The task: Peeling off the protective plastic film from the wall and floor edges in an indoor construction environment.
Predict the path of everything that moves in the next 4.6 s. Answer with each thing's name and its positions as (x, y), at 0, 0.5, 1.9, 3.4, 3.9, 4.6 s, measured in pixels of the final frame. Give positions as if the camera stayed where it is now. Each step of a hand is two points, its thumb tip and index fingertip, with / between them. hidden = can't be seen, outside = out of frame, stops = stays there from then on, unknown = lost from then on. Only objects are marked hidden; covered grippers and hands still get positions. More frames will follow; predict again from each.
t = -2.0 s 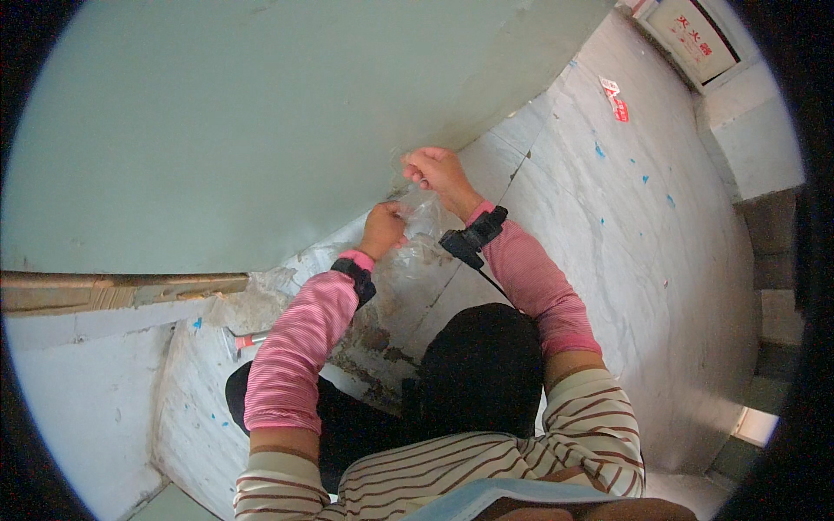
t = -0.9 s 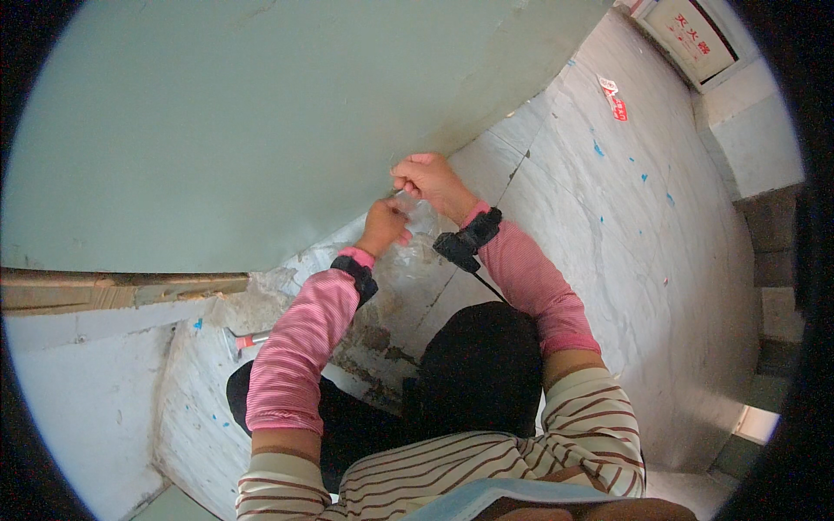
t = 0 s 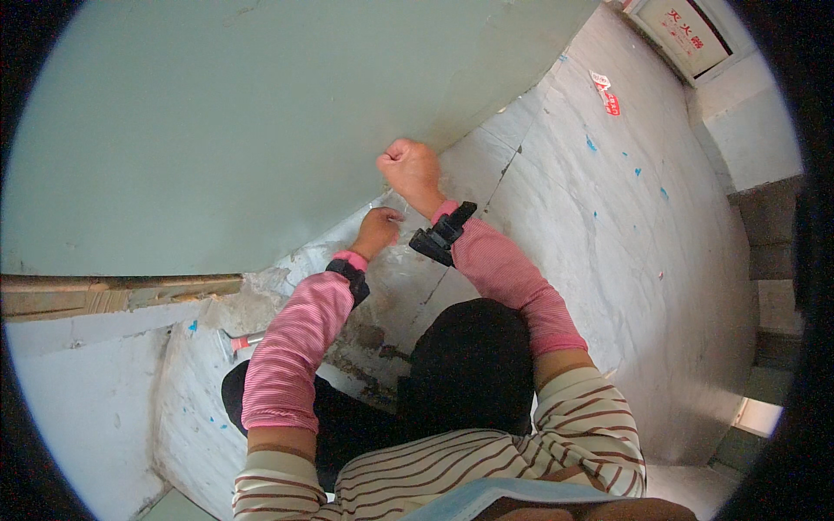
clear protective plastic film: (405, 219) (408, 218) (401, 210) (409, 190) (408, 179) (419, 179)
left hand: (392, 227)/(402, 220) (389, 219)/(398, 208) (382, 161)/(386, 163) (388, 173)/(392, 171) (414, 194)/(421, 196) (399, 166)/(402, 169)
right hand: (383, 156)/(389, 158) (401, 164)/(407, 166) (394, 160)/(399, 163) (405, 154)/(416, 160) (415, 159)/(419, 171) (420, 138)/(426, 150)

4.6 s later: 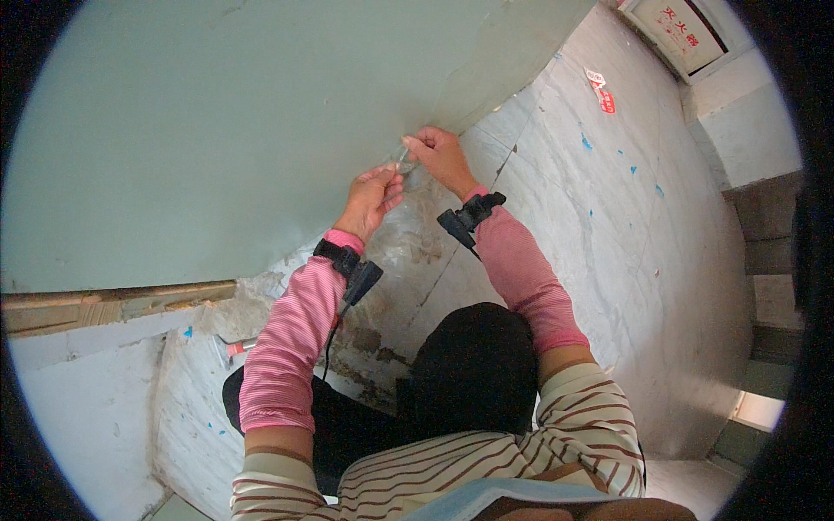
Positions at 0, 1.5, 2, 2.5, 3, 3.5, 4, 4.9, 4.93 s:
clear protective plastic film: (412, 180) (380, 193) (393, 194) (395, 208) (406, 229) (387, 231) (387, 235) stops
left hand: (392, 167)/(394, 170) (372, 197)/(377, 200) (380, 186)/(385, 189) (387, 198)/(391, 198) (400, 242)/(402, 248) (379, 229)/(382, 233) (373, 215)/(375, 204) (366, 178)/(376, 182) (367, 177)/(376, 181)
right hand: (413, 138)/(419, 150) (392, 168)/(391, 180) (391, 168)/(389, 177) (399, 166)/(393, 178) (414, 202)/(410, 202) (372, 174)/(376, 176) (385, 190)/(388, 190) (383, 181)/(385, 185) (384, 180)/(387, 184)

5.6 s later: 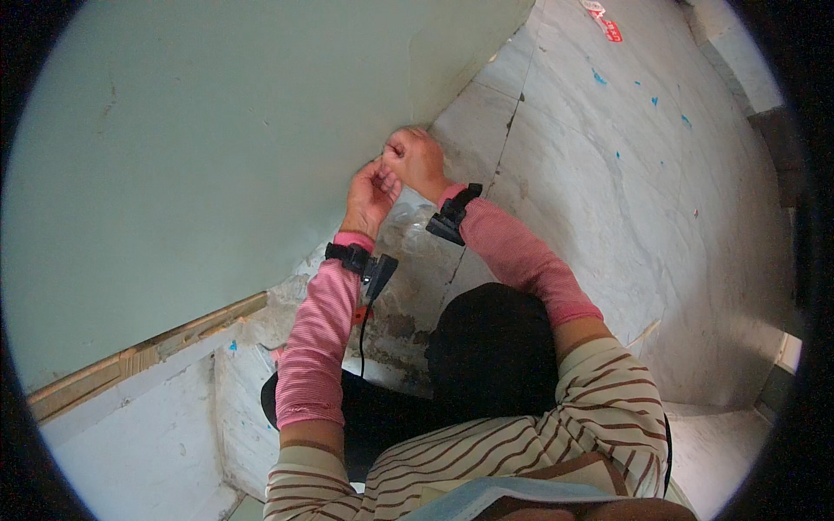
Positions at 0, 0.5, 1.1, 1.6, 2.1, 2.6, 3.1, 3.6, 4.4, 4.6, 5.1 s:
clear protective plastic film: (410, 218) (410, 220) (410, 217) (408, 213) (414, 212) (407, 204) (415, 198) (413, 201) (421, 199) (430, 196) (416, 202)
left hand: (378, 160)/(381, 162) (378, 161)/(380, 164) (381, 171)/(384, 171) (388, 178)/(392, 179) (407, 198)/(412, 198) (432, 223)/(439, 226) (414, 218)/(418, 221) (399, 217)/(400, 222) (399, 222)/(403, 219) (399, 221)/(403, 218) (397, 231)/(395, 228)
right hand: (390, 151)/(396, 147) (388, 154)/(394, 151) (397, 162)/(400, 161) (388, 163)/(391, 171) (395, 177)/(400, 184) (390, 175)/(398, 174) (405, 170)/(409, 170) (411, 169)/(419, 167) (437, 166)/(441, 169) (456, 167)/(464, 171) (400, 158)/(408, 163)

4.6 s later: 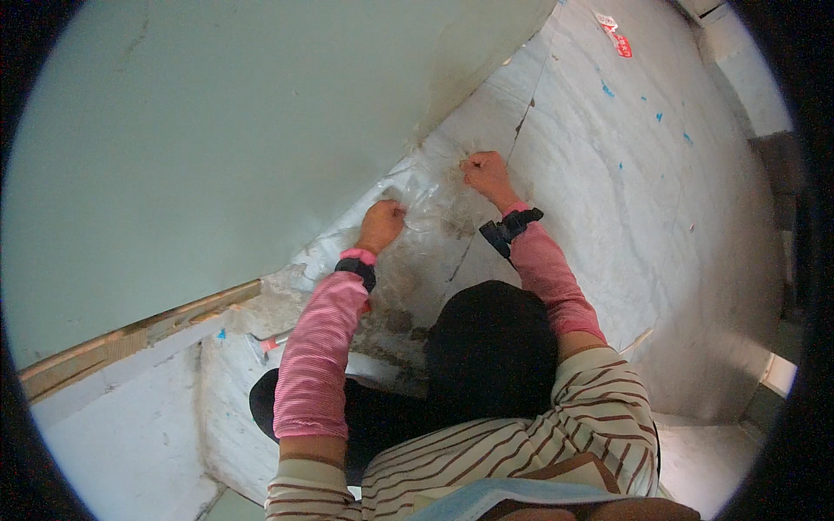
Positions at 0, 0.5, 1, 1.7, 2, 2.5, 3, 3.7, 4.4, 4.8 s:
clear protective plastic film: (433, 193) (417, 198) (430, 200) (414, 201) (420, 206) (404, 201) (420, 198) (418, 199) (443, 200) (443, 210)
right hand: (460, 164)/(468, 169) (404, 153)/(411, 158) (437, 150)/(439, 159) (410, 153)/(410, 153) (409, 162)/(406, 170) (403, 145)/(401, 147) (418, 144)/(414, 145) (419, 148)/(414, 143) (480, 165)/(477, 149) (488, 182)/(485, 175)

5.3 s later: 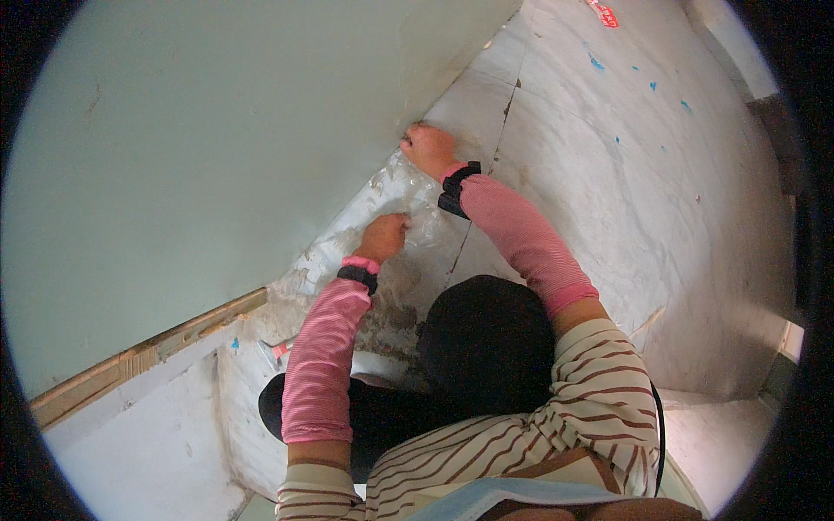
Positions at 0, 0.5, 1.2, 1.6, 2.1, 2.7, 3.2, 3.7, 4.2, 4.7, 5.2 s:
clear protective plastic film: (424, 195) (433, 192) (421, 187) (428, 186) (431, 186) (446, 188) (424, 192) (408, 196) (417, 188) stops
left hand: (403, 230)/(405, 224) (403, 228)/(406, 226) (401, 229)/(405, 224) (401, 229)/(406, 224) (402, 231)/(406, 226) (401, 231)/(405, 227) (403, 232)/(409, 226) (400, 234)/(405, 229) (405, 228)/(408, 222) (408, 213)/(409, 207) (407, 211)/(411, 205)
right hand: (403, 143)/(416, 141) (452, 139)/(455, 138) (418, 123)/(424, 121) (428, 126)/(433, 123) (436, 121)/(441, 119) (485, 140)/(489, 142) (415, 135)/(414, 140) (400, 162)/(405, 162) (399, 128)/(405, 127) (408, 131)/(417, 128) (405, 122)/(415, 115)

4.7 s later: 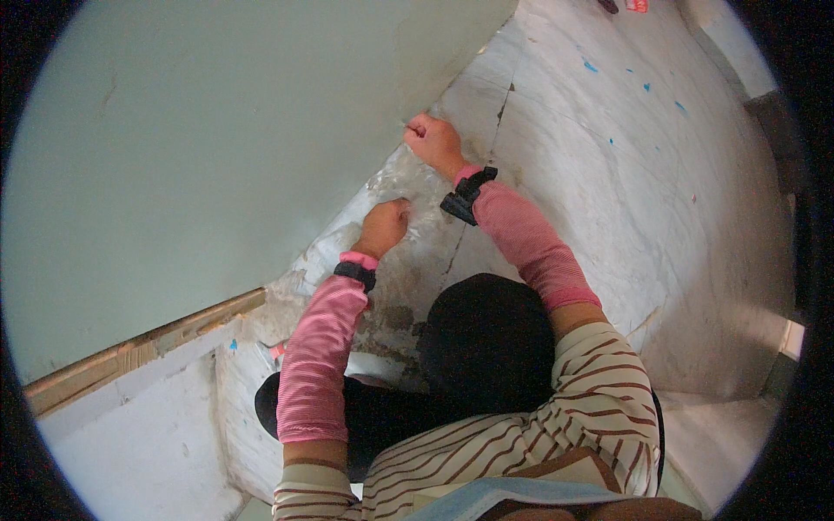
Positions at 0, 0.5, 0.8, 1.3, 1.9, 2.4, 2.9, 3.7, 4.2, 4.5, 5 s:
clear protective plastic film: (418, 190) (419, 186) (422, 184) (423, 183) (423, 180) (426, 181) (423, 178) (420, 184) (406, 183) (403, 176) (388, 172)
left hand: (406, 214)/(407, 208) (405, 212)/(409, 206) (407, 211)/(409, 206) (402, 205)/(401, 200) (401, 205)/(401, 201) (401, 202)/(401, 205) (385, 190)/(389, 191) (374, 208)/(378, 203) (363, 211)/(368, 209) (361, 205)/(364, 203) (350, 204)/(355, 200)
right hand: (406, 133)/(414, 130) (402, 124)/(412, 118) (406, 125)/(411, 121) (417, 126)/(430, 120) (420, 113)/(427, 112) (447, 130)/(450, 131) (481, 126)/(476, 118) (484, 126)/(481, 114) (484, 135)/(477, 113) stops

